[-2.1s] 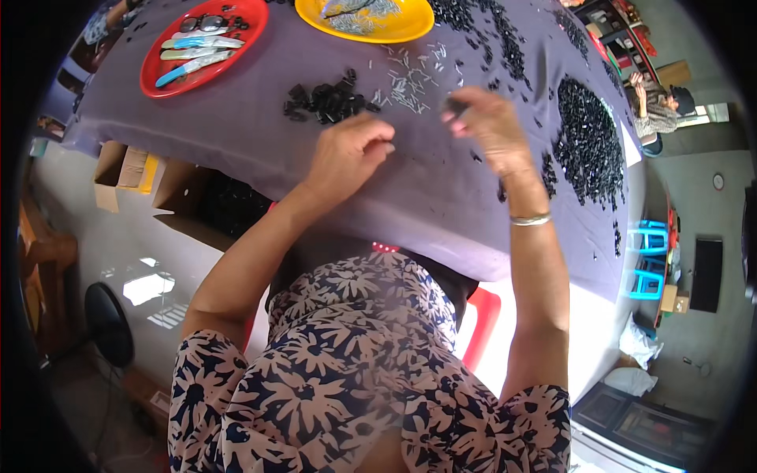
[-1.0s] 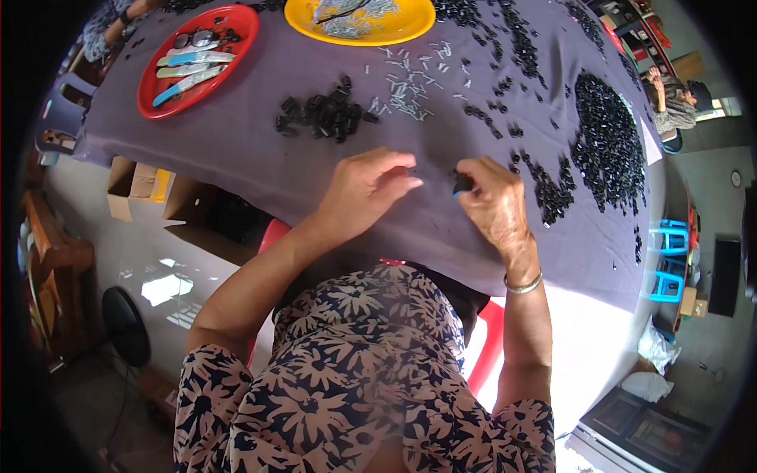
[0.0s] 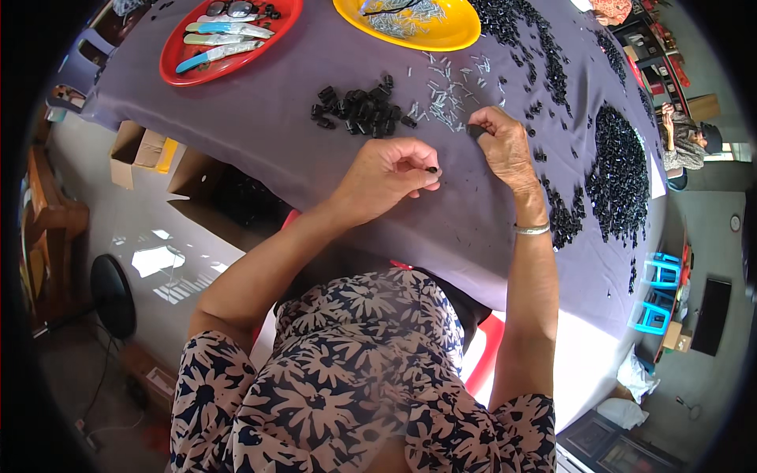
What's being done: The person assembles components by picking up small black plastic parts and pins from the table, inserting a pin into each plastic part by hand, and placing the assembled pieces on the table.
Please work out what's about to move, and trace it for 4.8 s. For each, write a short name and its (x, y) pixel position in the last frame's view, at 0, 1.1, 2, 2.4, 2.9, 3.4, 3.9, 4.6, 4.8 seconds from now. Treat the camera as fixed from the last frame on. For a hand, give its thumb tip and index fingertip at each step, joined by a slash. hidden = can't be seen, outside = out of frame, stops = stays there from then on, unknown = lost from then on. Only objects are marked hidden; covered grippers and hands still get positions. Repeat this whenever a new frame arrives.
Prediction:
small black plastic part: (433, 170) (432, 163) (433, 165) (426, 159) (421, 159) (439, 170) stops
left hand: (436, 172)/(438, 171) (429, 168)/(438, 115) (430, 173)/(440, 120) (420, 160)/(429, 135) (420, 165)/(426, 152) (437, 176)/(443, 164) (436, 173)/(442, 160) (438, 170)/(440, 157) (437, 171)/(439, 140)
right hand: (485, 133)/(473, 122) (465, 169)/(448, 153) (469, 172)/(446, 155) (452, 160)/(432, 146) (522, 161)/(507, 139) (532, 170)/(526, 158) (465, 162)/(464, 155) (457, 163)/(457, 153) (458, 166)/(454, 153)

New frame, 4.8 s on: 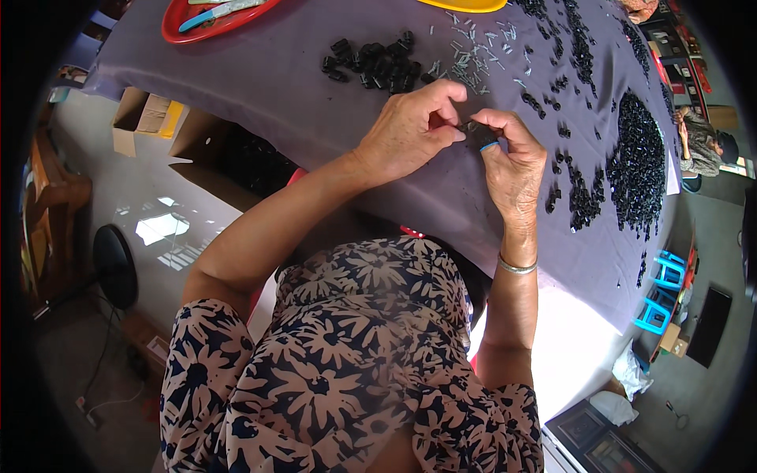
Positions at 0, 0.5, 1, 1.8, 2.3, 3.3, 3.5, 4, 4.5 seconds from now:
small black plastic part: (460, 128) (458, 139) (455, 144) (447, 120) hidden hidden hidden hidden hidden
small black plastic part: hidden hidden hidden hidden hidden (473, 157) (472, 157) (456, 139) (461, 139)
left hand: (458, 133)/(461, 101) (454, 144)/(473, 97) (451, 155)/(474, 101) (442, 124)/(446, 115) (434, 111)/(440, 89) (465, 161)/(479, 140) (463, 164)/(477, 147) (454, 144)/(451, 134) (457, 148)/(459, 137)
right hand: (480, 130)/(477, 116) (481, 146)/(465, 130) (474, 142)/(462, 136) (503, 125)/(500, 122) (601, 139)/(592, 165) (475, 159)/(473, 153) (483, 153)/(471, 154) (511, 99)/(488, 79) (529, 113)/(516, 97)

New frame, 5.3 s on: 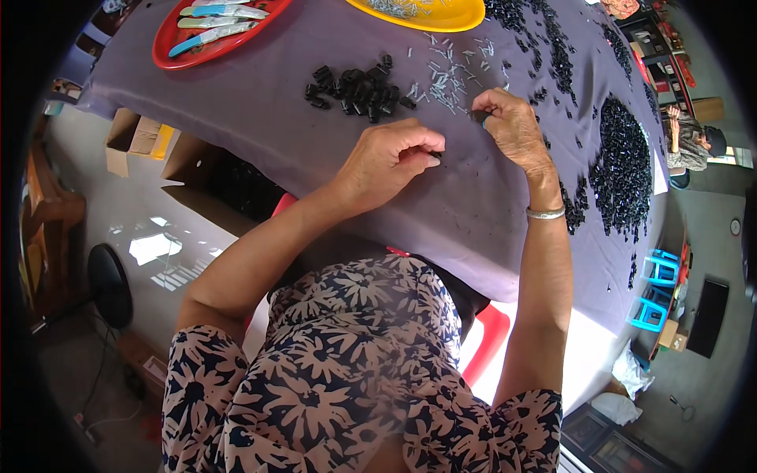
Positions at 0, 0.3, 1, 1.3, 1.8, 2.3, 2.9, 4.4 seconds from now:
small silver pin: hidden (458, 136) (444, 151) (443, 151) (441, 153) (438, 154) (435, 156) (446, 151)
small black plastic part: hidden hidden hidden hidden hidden hidden (514, 141) (453, 152)
left hand: (432, 162)/(437, 149) (433, 155)/(439, 144) (433, 162)/(442, 132) (433, 162)/(441, 115) (425, 162)/(436, 107) (427, 157)/(438, 149) (426, 161)/(435, 151) (435, 160)/(444, 141)
right hand: (494, 119)/(479, 104) (467, 137)/(463, 129) (468, 158)/(454, 148) (468, 156)/(448, 149) (460, 156)/(440, 144) (567, 161)/(558, 143) (531, 164)/(520, 145) (470, 157)/(457, 141)

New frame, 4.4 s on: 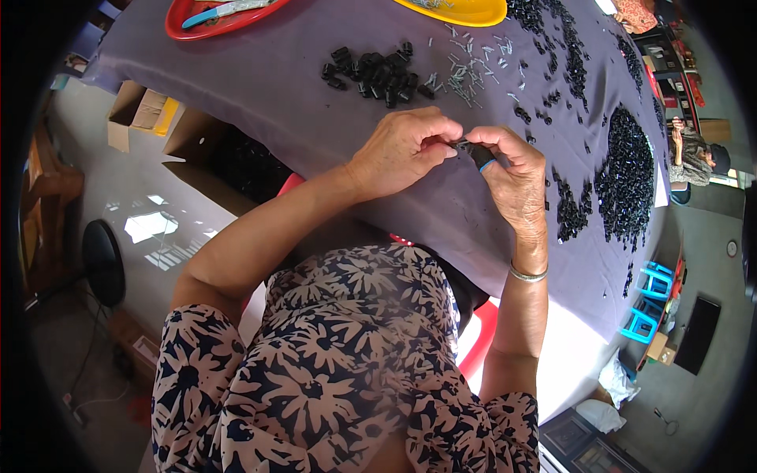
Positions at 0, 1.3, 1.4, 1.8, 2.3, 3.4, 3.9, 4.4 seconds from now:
small black plastic part: (453, 144) (450, 172) (450, 173) hidden hidden (443, 159) hidden hidden
small black plastic part: (467, 145) (457, 172) (455, 173) hidden hidden hidden hidden hidden
left hand: (449, 152)/(459, 134) (443, 176)/(474, 131) (443, 176)/(471, 134) (445, 182)/(479, 152) (446, 177)/(474, 133) (437, 161)/(448, 152) (397, 83)/(401, 57) (428, 134)/(444, 120)
right hand: (484, 152)/(472, 135) (471, 171)/(456, 166) (465, 174)/(453, 167) (467, 173)/(458, 163) (451, 174)/(453, 169) (492, 187)/(483, 167) (577, 196)/(572, 181) (540, 135)/(536, 123)

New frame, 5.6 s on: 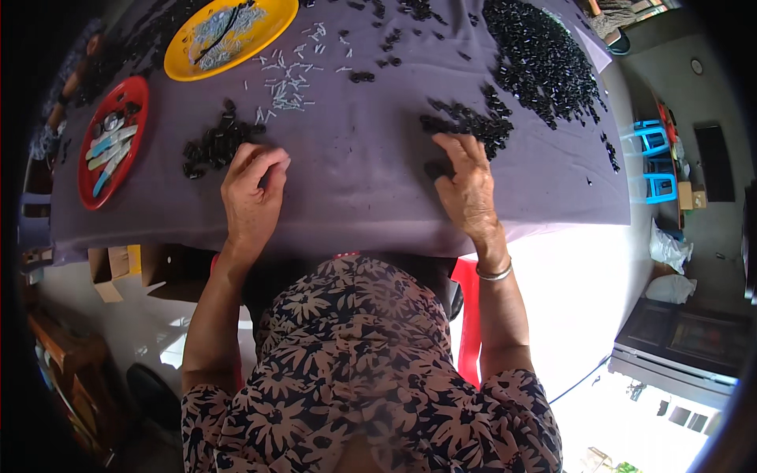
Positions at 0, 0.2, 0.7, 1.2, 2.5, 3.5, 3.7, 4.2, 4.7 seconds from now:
small black plastic part: hidden hidden hidden hidden hidden (343, 160) (333, 158) (310, 154) (310, 150)
small silver pin: hidden hidden hidden hidden hidden hidden hidden (323, 105) (320, 145)
left hand: (281, 162)/(283, 154) (281, 163)/(283, 154) (284, 161)/(282, 154) (288, 179)/(288, 171) (297, 178)/(290, 171) (341, 169)/(343, 151) (338, 175)/(340, 151) (309, 159)/(303, 138) (309, 158)/(301, 134)
right hand: (450, 173)/(440, 140) (440, 190)/(427, 159) (434, 190)/(427, 159) (438, 201)/(431, 169) (398, 87)/(373, 66) (364, 178)/(339, 127) (356, 184)/(331, 141) (350, 100)/(326, 93) (351, 142)/(319, 136)

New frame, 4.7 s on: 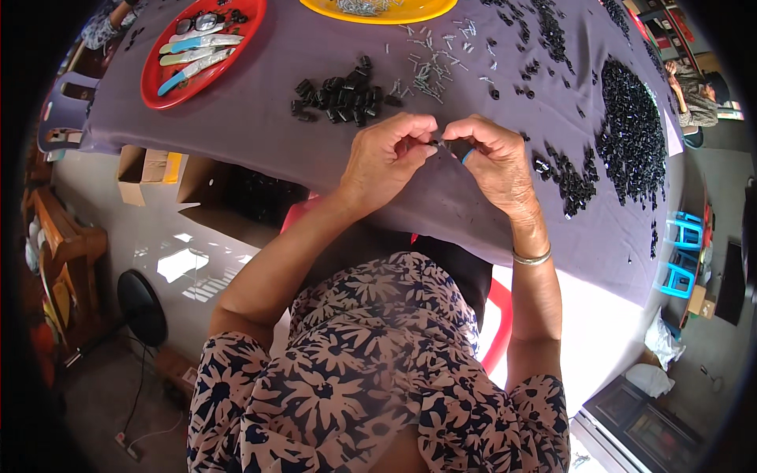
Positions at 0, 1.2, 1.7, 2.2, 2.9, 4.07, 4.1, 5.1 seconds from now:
small black plastic part: (434, 143) (431, 151) (430, 155) (437, 152) (437, 145) hidden hidden (409, 139)
small black plastic part: (494, 93) (494, 93) (494, 93) (492, 93) (453, 139) hidden hidden hidden
left hand: (428, 149)/(432, 125) (429, 155)/(428, 105) (426, 160)/(429, 111) (433, 157)/(441, 145) (432, 152)/(433, 116) (422, 162)/(438, 117) (421, 162)/(436, 118) (403, 143)/(412, 131)
right hand: (470, 152)/(447, 134) (458, 154)/(440, 139) (458, 151)/(436, 141) (505, 94)/(499, 86) (463, 140)/(454, 125) (447, 158)/(437, 147) (444, 160)/(434, 149) (461, 175)/(458, 165)

